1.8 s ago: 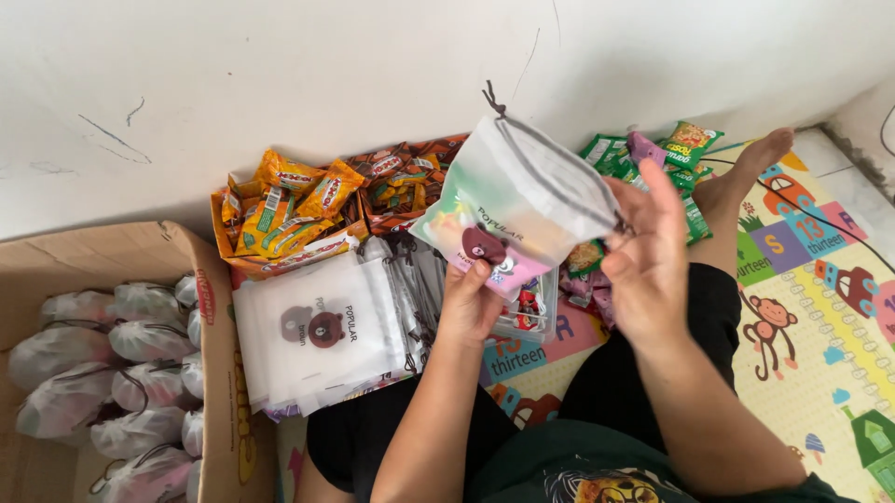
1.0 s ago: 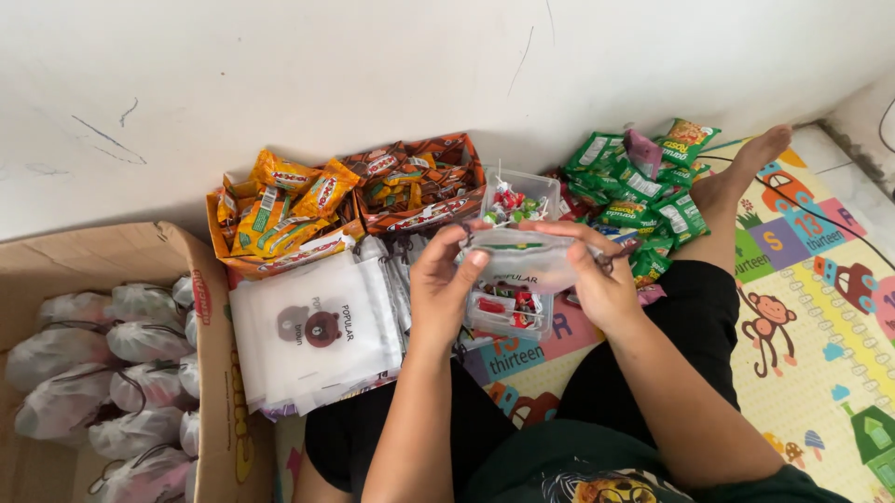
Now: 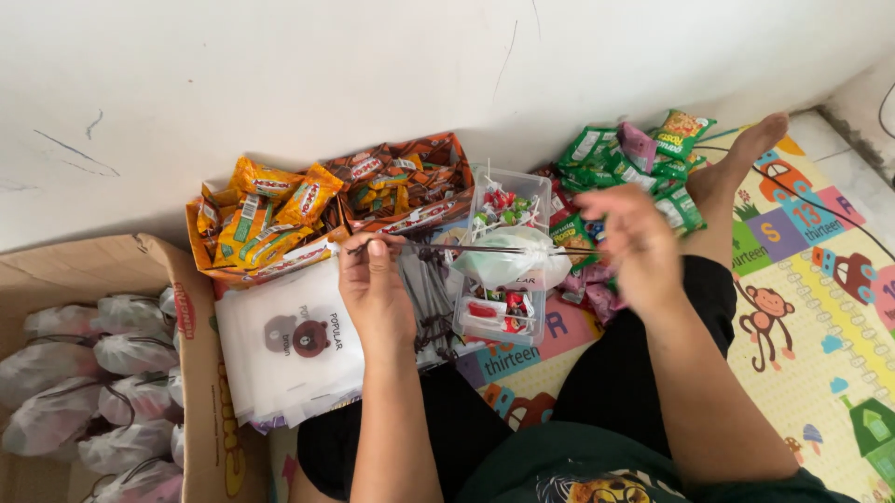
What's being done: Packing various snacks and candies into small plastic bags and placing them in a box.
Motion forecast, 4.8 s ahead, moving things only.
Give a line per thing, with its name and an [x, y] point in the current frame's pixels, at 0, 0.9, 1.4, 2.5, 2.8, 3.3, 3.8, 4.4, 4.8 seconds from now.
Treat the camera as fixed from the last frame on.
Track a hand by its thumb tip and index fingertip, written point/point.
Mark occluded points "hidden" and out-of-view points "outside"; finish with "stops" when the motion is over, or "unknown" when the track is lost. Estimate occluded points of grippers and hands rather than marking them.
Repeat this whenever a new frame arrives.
frosted bear drawstring bag with pink snack: [510, 257] [511, 251] [504, 258] [519, 262] [520, 270] [523, 272] [521, 271] [529, 247] [489, 257]
left hand: [373, 244]/[374, 241] [516, 273]/[437, 218] [423, 259]/[461, 230] [485, 271]/[480, 271] [491, 273]/[485, 271] [481, 268]/[480, 273] [492, 273]/[489, 269] [464, 258]/[469, 274] [461, 275]/[455, 225]
right hand: [595, 257]/[589, 193] [587, 225]/[572, 197] [558, 259]/[550, 249] [568, 268]/[572, 244] [563, 273]/[560, 266] [571, 268]/[595, 265] [571, 260]/[575, 242] [574, 232]/[565, 233] [527, 308]/[535, 300]

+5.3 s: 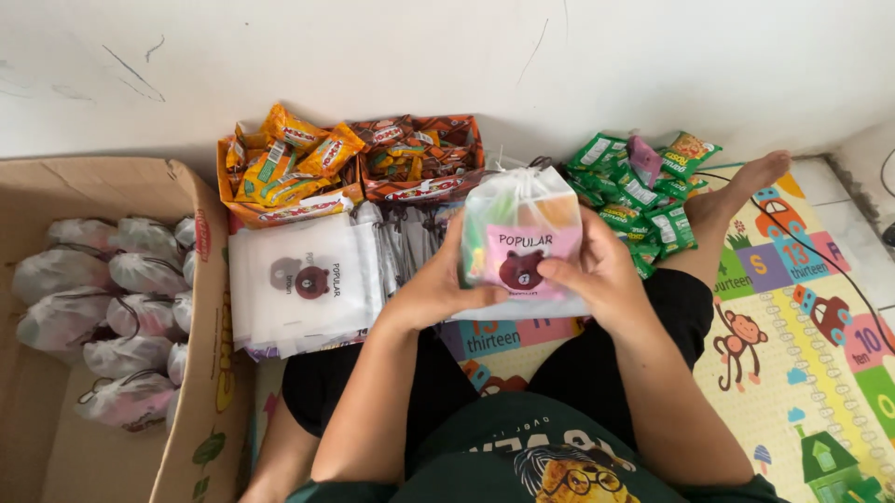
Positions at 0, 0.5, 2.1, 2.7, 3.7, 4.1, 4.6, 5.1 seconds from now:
frosted bear drawstring bag with pink snack: [523, 240] [526, 270] [39, 359] hidden hidden hidden [50, 358] [50, 358]
green Garuda Rosta packet: [687, 152] [687, 152] [687, 152] [687, 152] [702, 147] [584, 255] [526, 253] [511, 155]
left hand: [514, 302]/[479, 197] [517, 319]/[483, 222] [137, 350]/[126, 324] unknown
right hand: [540, 269]/[557, 203] [537, 253]/[543, 227] [532, 248]/[532, 224] [569, 255]/[571, 235] [692, 164]/[688, 165] [583, 272]/[597, 239] [534, 270]/[531, 243] [517, 158]/[534, 128]

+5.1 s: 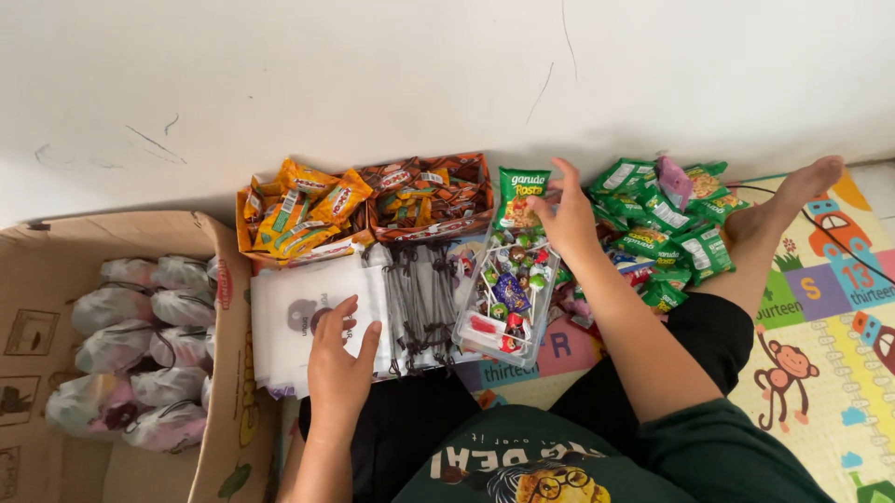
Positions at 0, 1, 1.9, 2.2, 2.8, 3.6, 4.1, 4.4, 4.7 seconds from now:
blue Hello Panda packet: [632, 265] [632, 265] [625, 256] [654, 245] [531, 339] [525, 223] stops
orange wrapped snack: [341, 198] [341, 198] [341, 198] [341, 198] [341, 198] [341, 198] [348, 192] [360, 179] [527, 303]
left hand: [375, 326]/[358, 300] [396, 305]/[391, 285] [437, 313]/[435, 298] [459, 318]/[459, 299] [531, 361]/[519, 316] [357, 272]/[339, 246] [355, 213]/[338, 184] [381, 197]/[332, 156] [520, 293]/[507, 270]
right hand: [530, 198]/[549, 165] [650, 246]/[646, 246] [630, 261]/[650, 258] [667, 258]/[682, 265] [530, 351]/[542, 312] [534, 233]/[542, 215] [531, 267]/[529, 257] [544, 282]/[542, 271] [525, 316]/[540, 300]

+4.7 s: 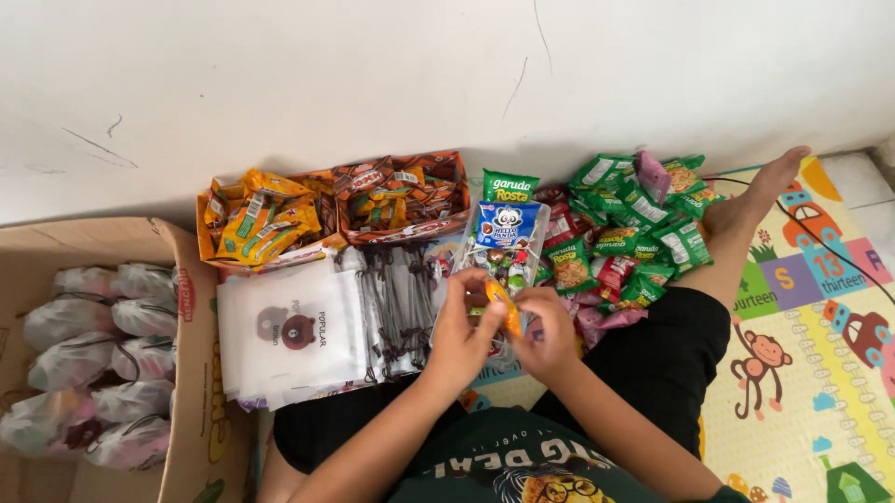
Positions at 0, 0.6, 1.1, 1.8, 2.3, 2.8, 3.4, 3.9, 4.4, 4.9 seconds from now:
green Garuda Rosta packet: [509, 189] [509, 189] [509, 189] [509, 189] [509, 189] [509, 189] [520, 190] [557, 284] [531, 291] [476, 276]
orange wrapped snack: [503, 309] [511, 293] [499, 242] [501, 256] [501, 256] [501, 256] [501, 256] hidden hidden hidden
frosted bear drawstring bag: [298, 331] [298, 331] [295, 329] [331, 317] [441, 315] [468, 303] [469, 305] [480, 289] stops
left hand: [496, 299]/[483, 274] [471, 320]/[459, 296] [358, 302]/[344, 287] [383, 314]/[373, 293] [496, 334]/[496, 316] [443, 312]/[449, 300] [459, 312]/[468, 280] [490, 309]/[492, 269] [509, 333]/[522, 292] [542, 357]/[572, 324]
right hand: [503, 321]/[518, 303] [507, 302]/[520, 279] [496, 248]/[513, 233] [517, 289]/[531, 265] [501, 317]/[502, 296] [522, 279]/[515, 281] [524, 194]/[530, 176] [583, 284]/[618, 263] [548, 303]/[548, 282] [537, 331]/[527, 334]

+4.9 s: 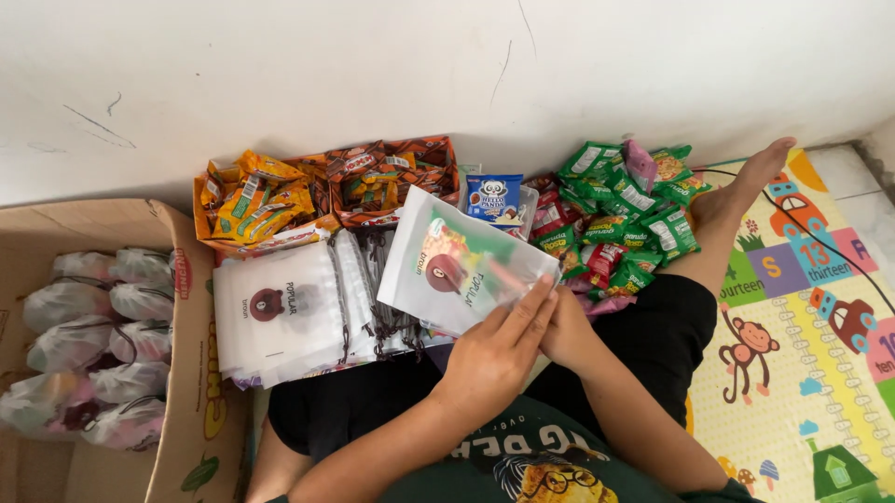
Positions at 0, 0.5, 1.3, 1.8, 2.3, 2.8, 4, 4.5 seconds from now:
green Garuda Rosta packet: [464, 254] [462, 261] [489, 272] [494, 272] [487, 269] [478, 275] [445, 271] [367, 237]
frosted bear drawstring bag: [466, 271] [483, 279] [507, 283] [511, 282] [510, 289] [503, 294] [476, 292] [403, 240]
left hand: [525, 326]/[553, 292] [503, 317]/[492, 286] [475, 320]/[449, 254] [476, 323]/[450, 260] [478, 326]/[456, 275] [484, 327]/[451, 270] [452, 310]/[440, 291] [394, 265]/[377, 251]
right hand: [523, 307]/[514, 311] [521, 302]/[519, 262] [530, 293]/[526, 261] [536, 291]/[535, 263] [532, 297]/[524, 273] [521, 302]/[521, 276] [495, 324]/[490, 279] [497, 200]/[506, 169]

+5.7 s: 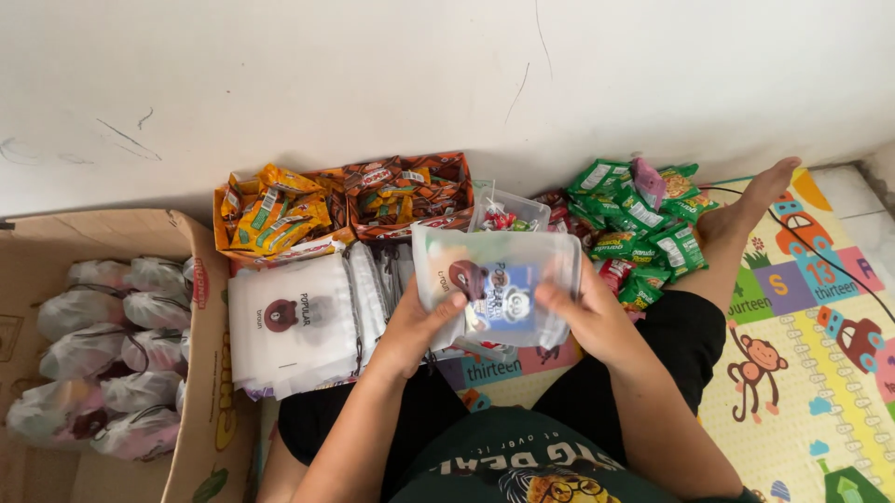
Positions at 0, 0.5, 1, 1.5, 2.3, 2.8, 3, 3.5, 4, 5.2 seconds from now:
green Garuda Rosta packet: [475, 279] [475, 268] [485, 265] [484, 261] [484, 260] [483, 271] [469, 268] [416, 267] [357, 265] [445, 270]
blue Hello Panda packet: [503, 298] [496, 302] [492, 305] [485, 305] [491, 301] [479, 317] [473, 314] [438, 303] [391, 318] [460, 324]
orange wrapped snack: hidden hidden hidden hidden hidden hidden hidden hidden [498, 265] [525, 303]
frosted bear drawstring bag: [496, 289] [500, 293] [506, 295] [507, 288] [509, 295] [507, 302] [497, 294] [454, 279] [404, 274] [481, 298]
left hand: [472, 295]/[452, 267] [500, 350]/[470, 267] [500, 349]/[467, 259] [491, 337]/[469, 268] [461, 304]/[470, 284] [468, 327]/[468, 285] [471, 324]/[467, 285] [436, 291]/[425, 262] [345, 274]/[376, 284] [451, 292]/[450, 276]
right hand: [527, 296]/[536, 272] [529, 305]/[532, 290] [512, 320]/[515, 300] [529, 317]/[526, 303] [538, 305]/[533, 288] [529, 327]/[525, 322] [542, 313]/[532, 298] [529, 321]/[529, 253] [499, 286]/[498, 247] [534, 313]/[532, 293]

